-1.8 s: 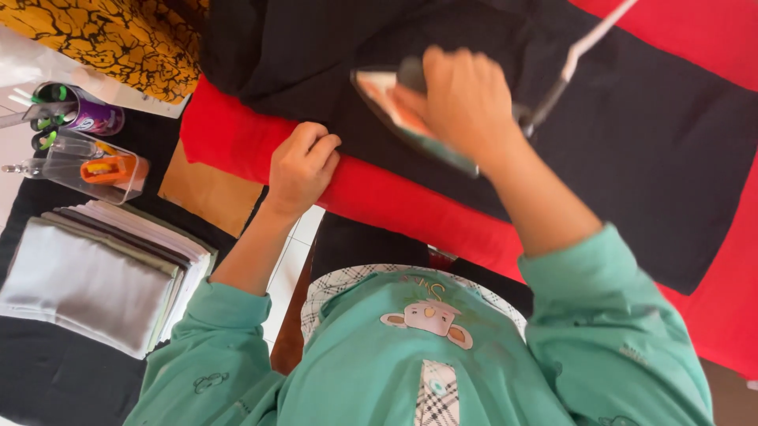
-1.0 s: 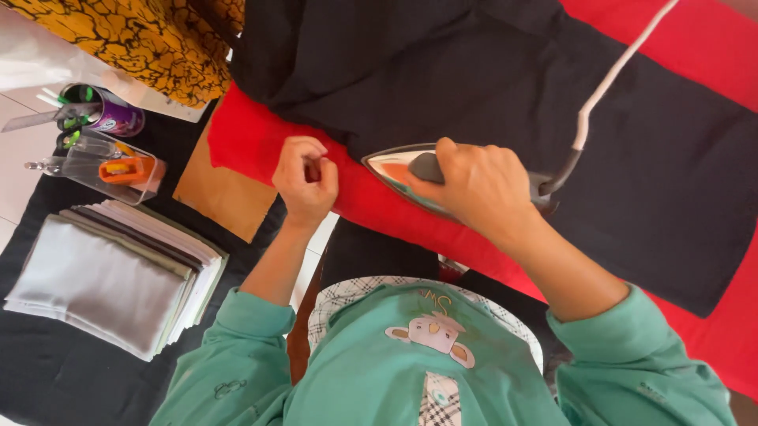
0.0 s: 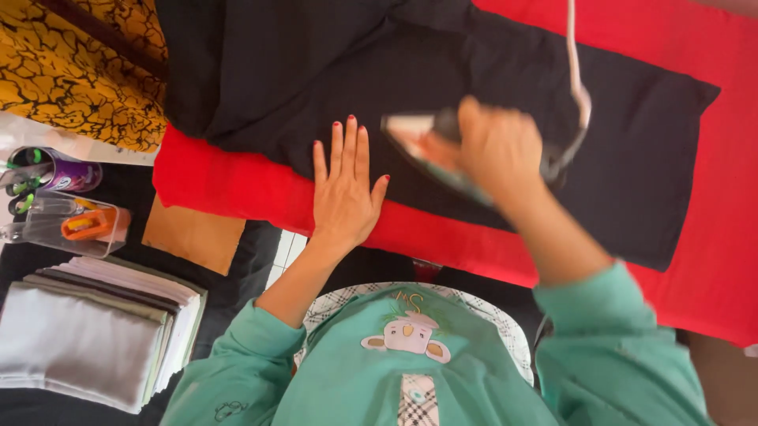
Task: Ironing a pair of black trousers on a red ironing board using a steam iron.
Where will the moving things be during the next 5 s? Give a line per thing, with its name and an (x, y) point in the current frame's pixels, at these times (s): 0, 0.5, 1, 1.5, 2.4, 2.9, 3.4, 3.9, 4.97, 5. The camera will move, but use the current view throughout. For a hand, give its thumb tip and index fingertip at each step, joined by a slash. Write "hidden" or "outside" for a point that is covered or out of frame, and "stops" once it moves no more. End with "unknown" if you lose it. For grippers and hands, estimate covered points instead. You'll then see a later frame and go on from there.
steam iron: (468, 154) (495, 193) (590, 101) (596, 222) (732, 255) outside outside outside outside outside
black trousers: (420, 101) (420, 101) (420, 101) (420, 101) (420, 101) (420, 101) (408, 161) (402, 181) (392, 169) (392, 169)
left hand: (382, 175)/(358, 125) (397, 166)/(374, 118) (430, 168)/(423, 121) (435, 167)/(426, 118) (582, 179)/(610, 144) (718, 121)/(746, 99) (736, 122)/(743, 110) (756, 135)/outside (599, 103)/(594, 91) (597, 102)/(594, 90)
right hand: (421, 135)/(474, 130) (441, 191)/(492, 175) (548, 84)/(593, 74) (545, 207)/(604, 209) (671, 219)/(725, 237) (717, 247)/outside (747, 230)/outside outside outside outside

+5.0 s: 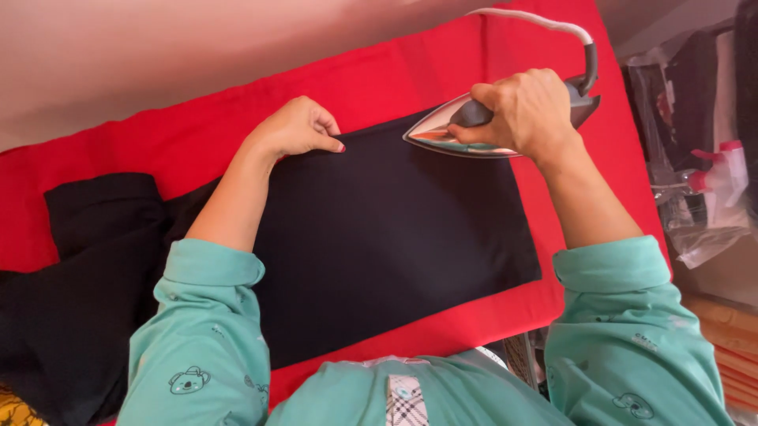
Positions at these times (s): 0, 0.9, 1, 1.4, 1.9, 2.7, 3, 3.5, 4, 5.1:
steam iron: (499, 121) (380, 146) (368, 146) (431, 157) (389, 210) (271, 200) (272, 202) (269, 199) (266, 198) (231, 149)
black trousers: (278, 260) (278, 260) (278, 260) (278, 260) (267, 241) (249, 265) (225, 284) (225, 284) (200, 286) (101, 302)
left hand: (338, 151)/(333, 144) (230, 192)/(229, 165) (215, 194)/(215, 169) (221, 172)/(217, 154) (221, 156)/(221, 146) (162, 183)/(165, 171) (174, 195)/(167, 176) (181, 188)/(176, 168) (153, 178)/(154, 172) (257, 256)/(228, 224)
right hand: (453, 135)/(496, 111) (332, 155)/(371, 135) (318, 156)/(356, 135) (387, 169)/(430, 143) (360, 235)/(385, 212) (222, 215)/(263, 192) (223, 216)/(261, 192) (223, 216)/(259, 192) (218, 216)/(254, 192) (170, 164)/(202, 133)

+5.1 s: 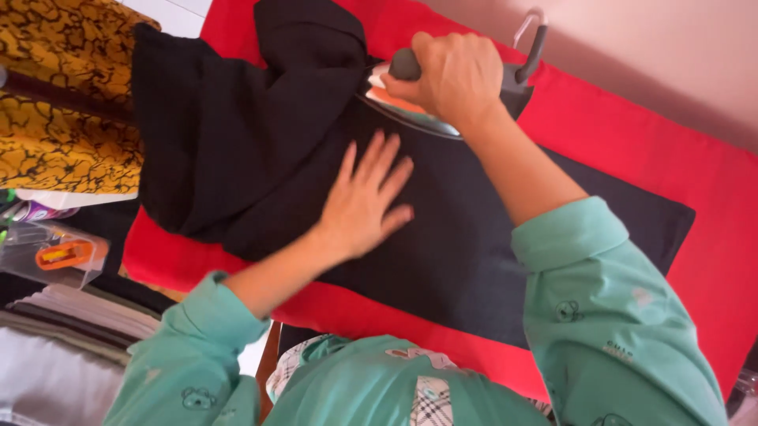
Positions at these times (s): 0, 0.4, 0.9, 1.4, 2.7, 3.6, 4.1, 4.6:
steam iron: (444, 95) (437, 87) (470, 196) (475, 104) (493, 317) (496, 126) (554, 320) (586, 167)
left hand: (406, 204)/(401, 161) (415, 233)/(413, 178) (386, 266)/(376, 236) (386, 292)/(384, 281) (393, 300)/(376, 269) (444, 283)/(424, 239) (468, 254)/(448, 208) (483, 266)/(467, 217)
right hand: (382, 77)/(429, 65) (384, 49)/(429, 49) (422, 182)/(467, 177) (418, 88)/(456, 74) (448, 292)/(491, 299) (459, 120)/(484, 103) (501, 305)/(539, 305) (550, 145)/(589, 142)

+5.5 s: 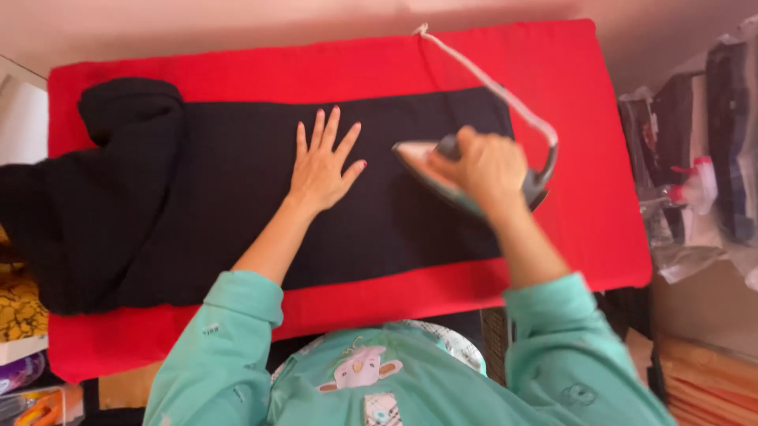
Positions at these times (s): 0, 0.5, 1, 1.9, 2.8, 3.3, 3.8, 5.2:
steam iron: (471, 172) (468, 103) (312, 125) (289, 265) (377, 256) (432, 94) (439, 245) (599, 221)
black trousers: (255, 195) (255, 195) (255, 195) (255, 195) (255, 195) (255, 195) (255, 195) (276, 213)
left hand: (363, 162)/(356, 123) (310, 157)/(304, 121) (217, 148)/(207, 124) (194, 271)/(157, 260) (301, 197)/(268, 162) (314, 201)/(285, 166) (372, 178)/(375, 146) (520, 66)/(522, 58)
right hand: (431, 156)/(471, 150) (425, 105)/(459, 87) (262, 125)/(294, 105) (235, 289)/(275, 262) (328, 274)/(365, 249) (384, 88)/(414, 65) (381, 266)/(421, 244) (555, 190)/(605, 207)

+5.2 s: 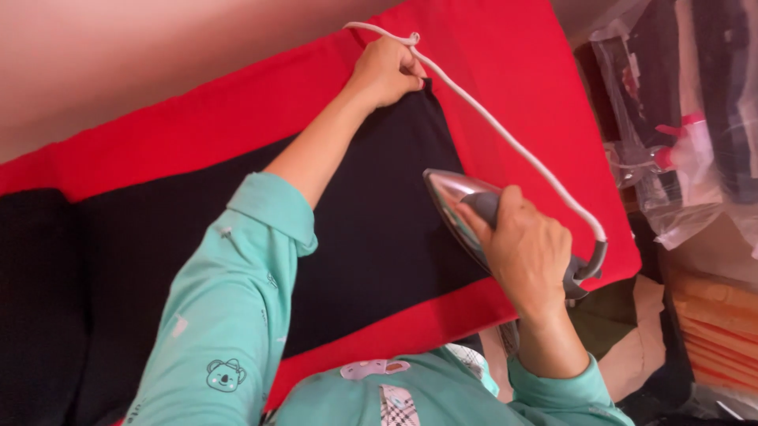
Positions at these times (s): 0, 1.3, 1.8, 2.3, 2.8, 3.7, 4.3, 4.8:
steam iron: (503, 231) (474, 142) (473, 95) (398, 87) (368, 113) (262, 145) (196, 170) (174, 147)
black trousers: (225, 266) (223, 274) (223, 274) (223, 274) (223, 274) (223, 274) (244, 231) (222, 229)
left hand: (418, 84)/(418, 77) (374, 92)/(369, 82) (300, 127)/(297, 105) (245, 155)/(240, 121) (220, 169)/(213, 137) (118, 210)/(122, 180) (88, 168)/(106, 146) (124, 302)/(123, 293)
right hand: (457, 207)/(507, 216) (429, 113)/(481, 117) (427, 97)/(462, 72) (357, 115)/(379, 79) (325, 136)/(352, 105) (217, 172)/(242, 139) (150, 209)/(171, 167) (106, 163)/(123, 129)

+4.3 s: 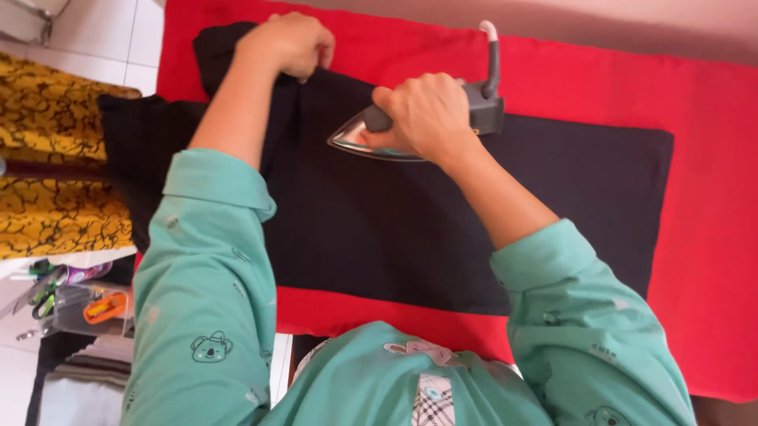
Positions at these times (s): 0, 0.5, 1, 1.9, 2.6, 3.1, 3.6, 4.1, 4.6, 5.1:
steam iron: (417, 124) (399, 89) (402, 255) (482, 209) (558, 125) (601, 299) (638, 147) (525, 107) (457, 50) (439, 56)
black trousers: (361, 189) (375, 182) (375, 182) (375, 182) (375, 182) (375, 182) (375, 182) (375, 182) (375, 182) (374, 170)
left hand: (298, 78)/(320, 66) (295, 210)/(303, 203) (294, 225)/(290, 202) (402, 185)/(389, 151) (445, 199)/(425, 154) (442, 199)/(421, 156) (440, 200)/(419, 155) (442, 198)/(419, 152) (451, 200)/(439, 162) (583, 300)/(587, 290)
right hand: (360, 141)/(397, 112) (336, 83)/(363, 60) (342, 283)/(379, 264) (434, 237)/(458, 212) (535, 122)/(565, 103) (578, 297)/(624, 301) (612, 137)/(661, 131) (483, 102)/(523, 83) (430, 39)/outside (619, 131)/(634, 111)

